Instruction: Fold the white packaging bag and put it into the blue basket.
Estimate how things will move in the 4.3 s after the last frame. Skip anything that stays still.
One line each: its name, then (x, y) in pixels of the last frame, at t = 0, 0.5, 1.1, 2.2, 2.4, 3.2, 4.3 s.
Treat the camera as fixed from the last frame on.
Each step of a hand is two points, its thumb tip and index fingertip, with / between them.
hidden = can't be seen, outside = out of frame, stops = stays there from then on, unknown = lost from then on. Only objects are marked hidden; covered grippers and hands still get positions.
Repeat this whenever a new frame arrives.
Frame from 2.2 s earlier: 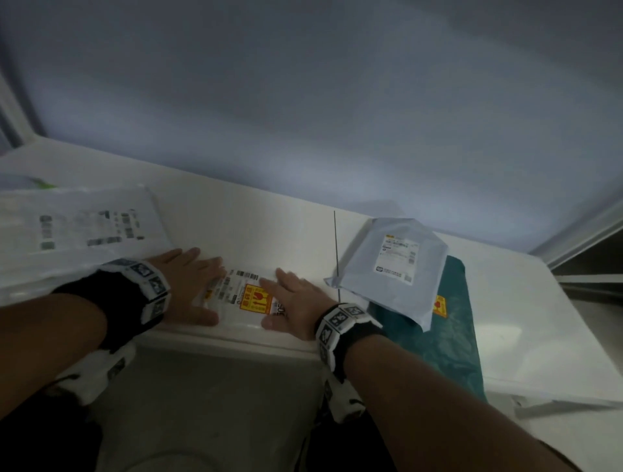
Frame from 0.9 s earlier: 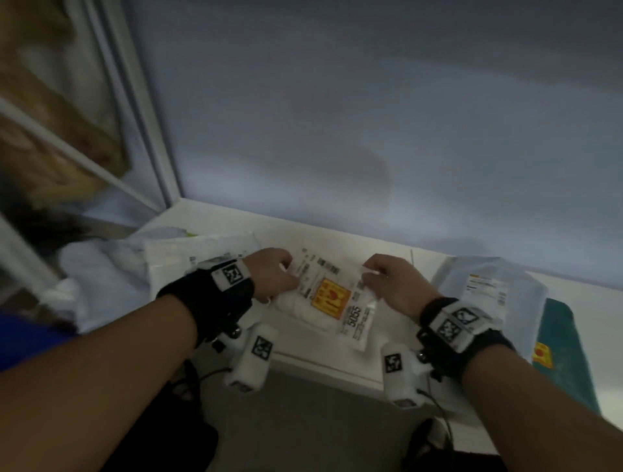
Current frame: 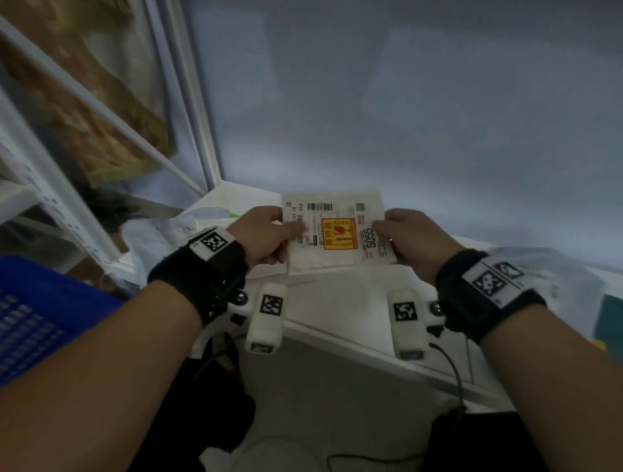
small white bag with yellow sticker: (336, 232) (333, 208) (225, 172) (27, 355) (54, 380) (96, 384) hidden
white bubble mailer: (247, 245) (247, 245) (247, 245) hidden hidden hidden (263, 252)
left hand: (302, 223)/(302, 229) (295, 209)/(300, 215) (165, 167)/(170, 176) outside (16, 398)/(17, 404) (62, 344)/(63, 351) (206, 231)/(202, 236)
right hand: (375, 224)/(368, 230) (375, 204)/(363, 203) (276, 161)/(279, 153) (35, 288)/(44, 291) (44, 287)/(51, 291) (83, 252)/(86, 253) (304, 227)/(310, 229)

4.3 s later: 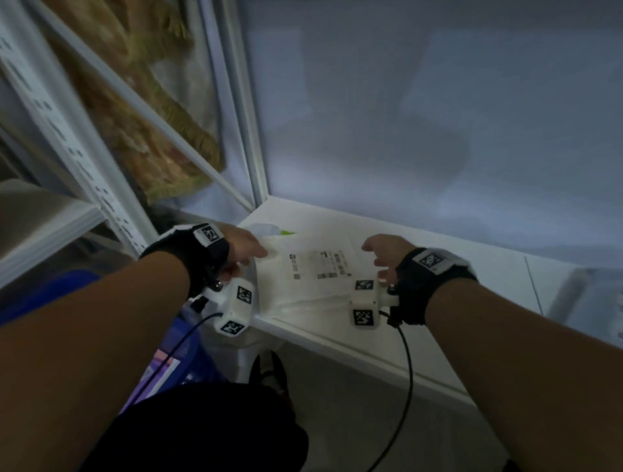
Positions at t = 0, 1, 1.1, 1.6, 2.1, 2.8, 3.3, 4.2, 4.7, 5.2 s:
white bubble mailer: (311, 269) (345, 222) (363, 210) (431, 247) (440, 320) (438, 329) (436, 329) (437, 338) stops
left hand: (265, 250)/(259, 255) (318, 197)/(316, 199) (334, 184)/(335, 186) (379, 238)/(377, 242) (406, 301)/(391, 291) (433, 318)/(430, 292) (448, 331)/(437, 302) (444, 340)/(444, 310) (445, 340)/(435, 305) (443, 333)/(437, 304)
right hand: (365, 247)/(369, 247) (394, 250)/(396, 261) (415, 240)/(413, 256) (517, 278)/(508, 282) (517, 340)/(517, 348) (473, 330)/(482, 323) (460, 332)/(475, 311) (454, 341)/(454, 314) (456, 340)/(453, 314) (455, 333)/(453, 310)

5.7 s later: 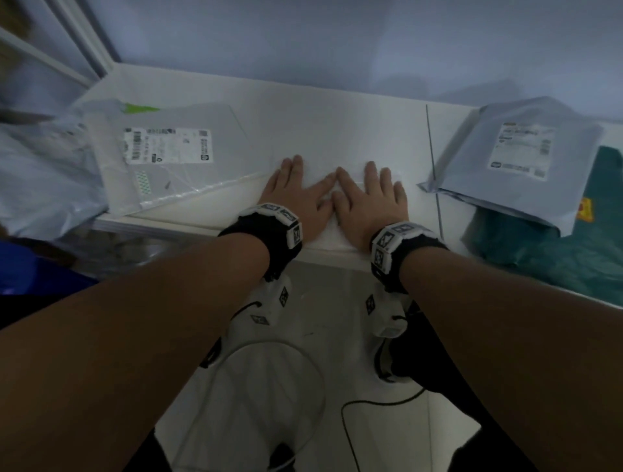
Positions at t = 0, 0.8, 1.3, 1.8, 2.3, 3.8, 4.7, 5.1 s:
white bubble mailer: (332, 204) (335, 209) (333, 210) (334, 210) (333, 210) (337, 213) (337, 131) (322, 129)
left hand: (330, 196)/(332, 168) (337, 202)/(330, 170) (325, 192)/(324, 166) (323, 194)/(323, 167) (325, 195)/(323, 168) (305, 252)/(319, 189) (257, 67)/(257, 74) (246, 57)/(250, 68)
right hand: (338, 192)/(342, 167) (343, 196)/(355, 167) (351, 197)/(361, 170) (347, 203)/(357, 172) (344, 204)/(356, 171) (354, 222)/(364, 202) (422, 15)/(400, 88) (405, 82)/(410, 88)

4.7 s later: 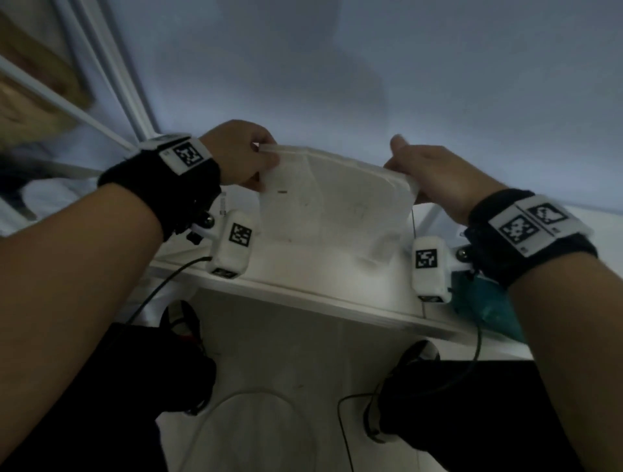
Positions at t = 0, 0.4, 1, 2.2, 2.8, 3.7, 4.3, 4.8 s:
white bubble mailer: (333, 204) (322, 201) (328, 260) (335, 261) (333, 262) stops
left hand: (277, 157)/(276, 160) (268, 149)/(271, 155) (291, 216)/(283, 207) (332, 259)/(336, 233) (332, 256)/(330, 242) (330, 250)/(332, 222) (329, 251)/(323, 222) (331, 257)/(321, 224)
right hand: (392, 137)/(380, 178) (383, 175)/(388, 177) (391, 242)/(391, 243) (340, 259)/(343, 236) (341, 255)/(341, 243) (340, 255)/(351, 230) stops

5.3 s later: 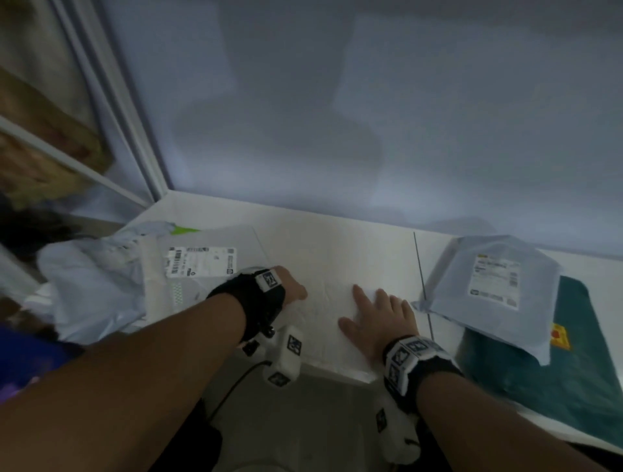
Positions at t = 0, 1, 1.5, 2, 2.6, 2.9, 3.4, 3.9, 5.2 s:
white bubble mailer: (329, 316) (346, 262) (348, 257) (331, 240) (345, 228) (357, 214) (342, 203) (339, 225) (359, 296)
left hand: (304, 294)/(286, 291) (314, 222)/(314, 204) (293, 189)/(282, 198) (270, 166)/(266, 180) (297, 194)/(286, 209) (306, 195)/(300, 213) (294, 197)/(293, 211) (292, 213)/(287, 225) (342, 300)/(330, 301)
right hand: (340, 317)/(356, 284) (367, 210)/(392, 222) (401, 182)/(394, 187) (380, 185)/(375, 198) (399, 181)/(391, 208) (414, 176)/(399, 188) (388, 205)/(384, 225) (387, 241)/(380, 239) (383, 298)/(383, 295)

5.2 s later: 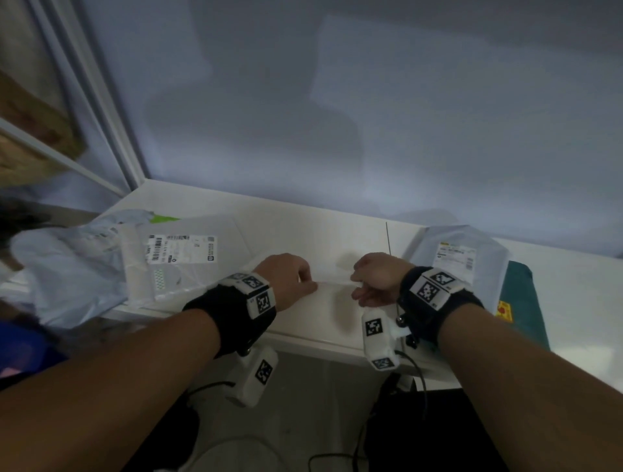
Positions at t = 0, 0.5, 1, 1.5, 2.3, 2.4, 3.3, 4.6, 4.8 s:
white bubble mailer: (333, 279) (322, 297) (312, 298) (312, 299) (312, 300) (312, 300) (307, 301) (313, 268) (291, 227)
left hand: (318, 283)/(306, 284) (303, 290)/(297, 283) (309, 286)/(311, 262) (308, 287)/(307, 260) (307, 290)/(289, 259) (306, 289)/(287, 257) (297, 296)/(286, 267) (272, 258)/(252, 233) (235, 222)/(224, 239)
right hand: (355, 281)/(355, 279) (364, 297)/(365, 285) (314, 287)/(317, 264) (314, 289)/(325, 262) (316, 290)/(325, 264) (316, 290)/(325, 264) (317, 296)/(324, 268) (356, 252)/(353, 256) (341, 214)/(335, 216)

